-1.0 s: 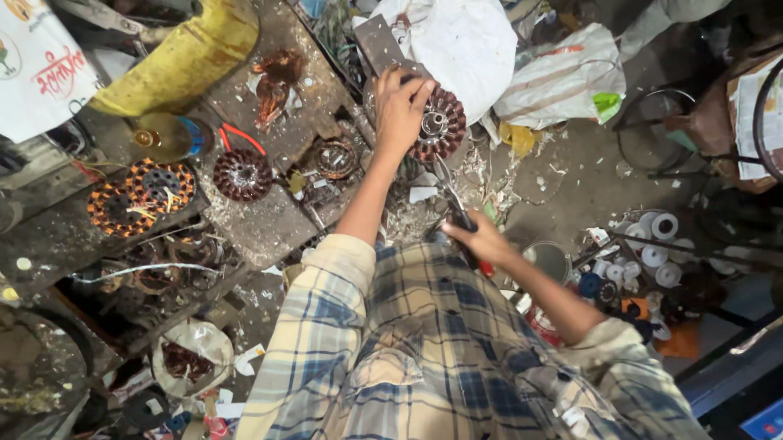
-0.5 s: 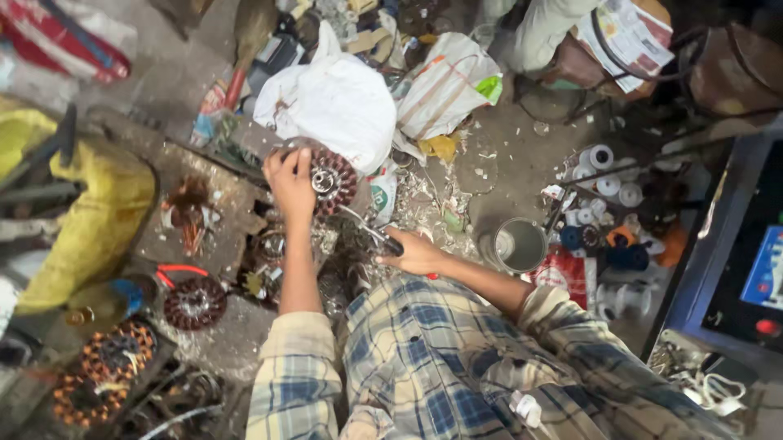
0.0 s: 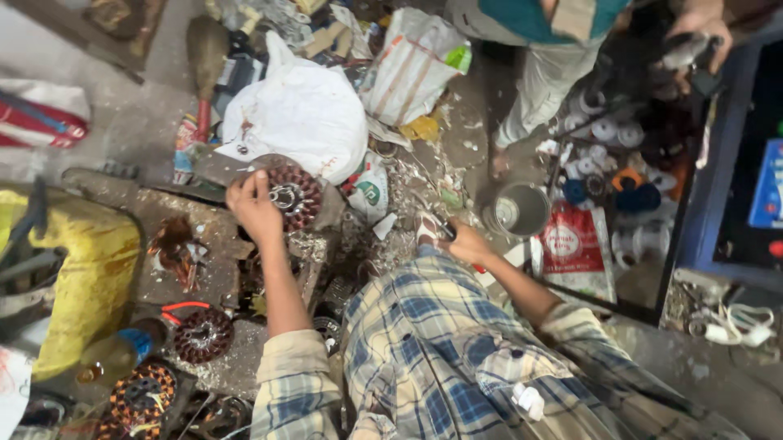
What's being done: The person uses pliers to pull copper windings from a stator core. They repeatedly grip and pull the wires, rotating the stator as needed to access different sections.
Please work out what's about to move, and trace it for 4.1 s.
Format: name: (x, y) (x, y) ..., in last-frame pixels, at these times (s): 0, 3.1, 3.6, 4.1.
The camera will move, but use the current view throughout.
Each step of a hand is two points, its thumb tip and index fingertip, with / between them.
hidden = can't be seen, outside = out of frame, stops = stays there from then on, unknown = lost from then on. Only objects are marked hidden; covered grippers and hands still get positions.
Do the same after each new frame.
pliers with red and black handles: (443, 227) hidden (470, 313) hidden

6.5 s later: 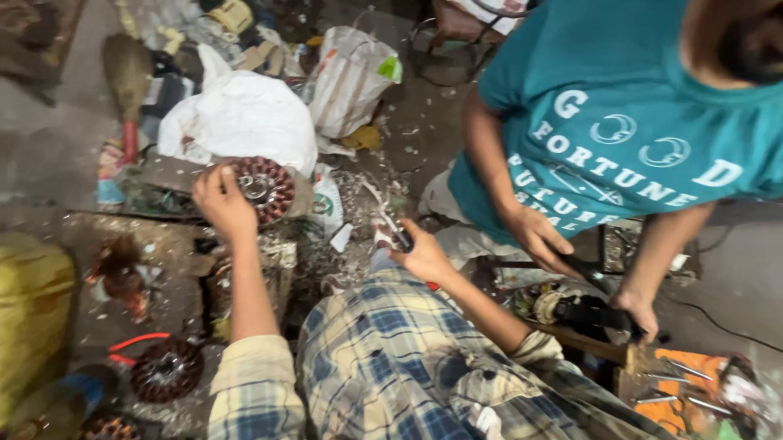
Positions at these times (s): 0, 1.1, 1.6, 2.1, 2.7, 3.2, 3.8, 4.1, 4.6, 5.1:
pliers with red and black handles: (399, 233) (356, 225) (362, 206) (357, 195) (346, 200) (349, 197) (364, 186) (362, 226) (356, 227) (352, 231)
left hand: (227, 167)/(224, 165) (228, 163)/(228, 158) (231, 165)/(230, 161) (238, 163)/(239, 162) (235, 162)/(235, 159) (236, 162)/(238, 159) (232, 172)/(231, 170) (242, 161)/(234, 160) (241, 161)/(238, 162) (242, 159)/(242, 163)
right hand: (389, 254)/(399, 221) (354, 248)/(359, 235) (362, 228)/(370, 223) (351, 209)/(363, 217) (357, 218)/(367, 214) (354, 213)/(368, 203) (363, 205)/(356, 205) (366, 244)/(361, 250) (354, 240)/(346, 246) (350, 249)/(348, 239)

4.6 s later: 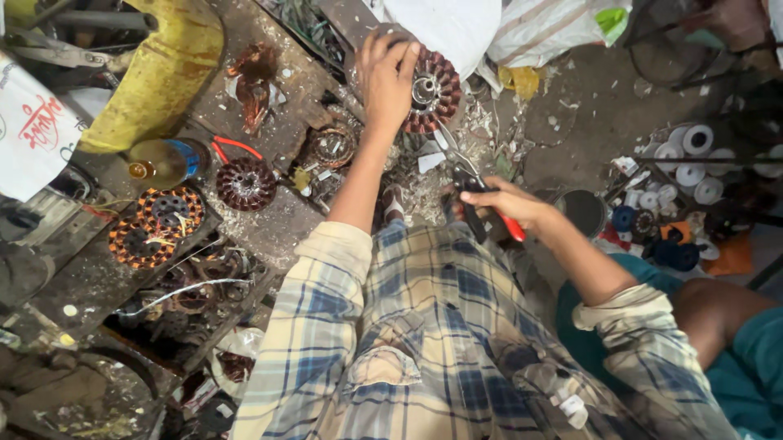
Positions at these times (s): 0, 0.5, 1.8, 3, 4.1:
pliers with red and black handles: (471, 183) (460, 178) (492, 168) (478, 163) (525, 177)
round stator with dark copper windings: (425, 90) (424, 90) (425, 88) (431, 88) (438, 66)
left hand: (417, 47)/(412, 45) (417, 45)/(414, 48) (416, 44)/(411, 44) (422, 42)/(419, 42) (465, 69)/(451, 35)
right hand: (462, 195)/(449, 192) (448, 193)/(451, 183) (479, 177)/(482, 191) (464, 183)/(476, 178) (500, 183)/(507, 176)

